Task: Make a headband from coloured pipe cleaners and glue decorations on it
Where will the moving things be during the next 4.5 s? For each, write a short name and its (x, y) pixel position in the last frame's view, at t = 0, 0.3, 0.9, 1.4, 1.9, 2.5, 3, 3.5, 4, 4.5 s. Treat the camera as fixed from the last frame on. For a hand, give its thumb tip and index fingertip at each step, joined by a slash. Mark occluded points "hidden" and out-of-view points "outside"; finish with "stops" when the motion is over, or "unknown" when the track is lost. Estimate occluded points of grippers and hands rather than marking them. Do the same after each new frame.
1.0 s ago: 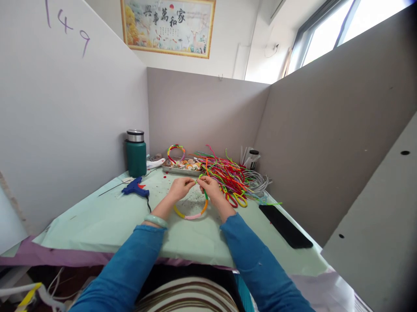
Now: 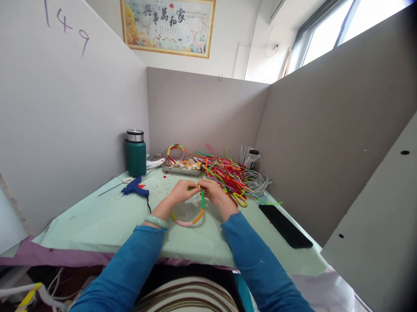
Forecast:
left hand: (200, 189)/(199, 192) (199, 185)/(199, 185) (197, 183)/(196, 186) (193, 183)/(194, 185) (194, 183)/(194, 187) (198, 189)/(197, 192) (198, 186)/(197, 188) (196, 184)/(196, 184) (195, 184)/(193, 185) (192, 184)/(192, 184)

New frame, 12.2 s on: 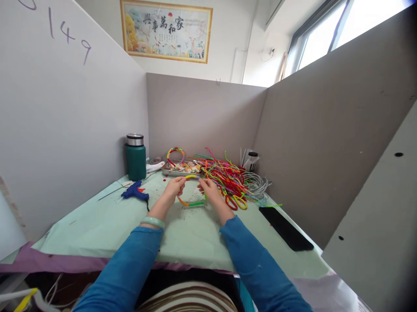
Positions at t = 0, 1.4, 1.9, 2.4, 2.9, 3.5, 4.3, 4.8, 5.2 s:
multicoloured pipe-cleaner headband: (184, 179) (189, 177) (188, 178) (189, 179) (190, 180) (191, 180) (193, 181) stops

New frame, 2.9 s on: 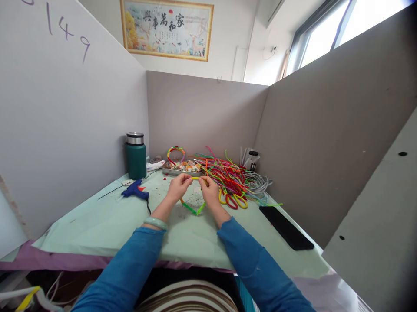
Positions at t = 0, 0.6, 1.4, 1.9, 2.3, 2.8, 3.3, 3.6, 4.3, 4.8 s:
right hand: (202, 179)/(199, 180) (200, 179)/(198, 179) (198, 181)/(197, 182) (198, 181)/(195, 182) (198, 181)/(196, 185) stops

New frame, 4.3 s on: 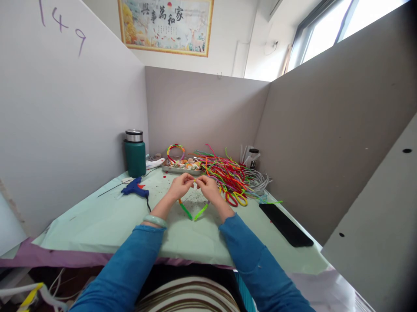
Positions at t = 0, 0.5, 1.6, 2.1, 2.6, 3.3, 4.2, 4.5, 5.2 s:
multicoloured pipe-cleaner headband: (194, 179) (194, 180) (194, 180) (194, 179) (194, 181) (194, 183) (191, 172) stops
left hand: (193, 181)/(193, 181) (192, 183)/(194, 181) (193, 183)/(193, 183) (194, 182)/(194, 181) (194, 184)/(194, 185) (193, 185)/(194, 186) (187, 172)/(185, 178) (188, 173)/(188, 175) (183, 176)/(184, 176)

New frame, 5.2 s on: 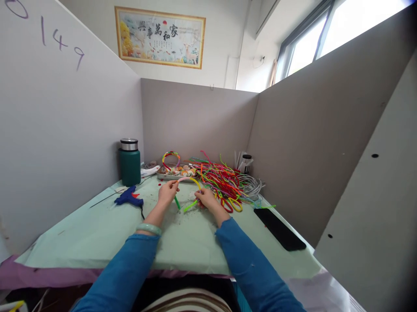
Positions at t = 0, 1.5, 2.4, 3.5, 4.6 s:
multicoloured pipe-cleaner headband: (186, 179) (188, 186) (188, 189) (188, 199) (185, 203)
orange pipe cleaner: hidden hidden (229, 179) (200, 190) (181, 189)
left hand: (178, 183)/(179, 183) (182, 187)/(180, 189) (182, 189)/(182, 190) (182, 198)/(183, 200) (184, 184)/(184, 187)
right hand: (195, 194)/(196, 195) (229, 187)/(229, 185) (238, 180)/(237, 178) (205, 189)/(205, 191) (188, 197)/(187, 199)

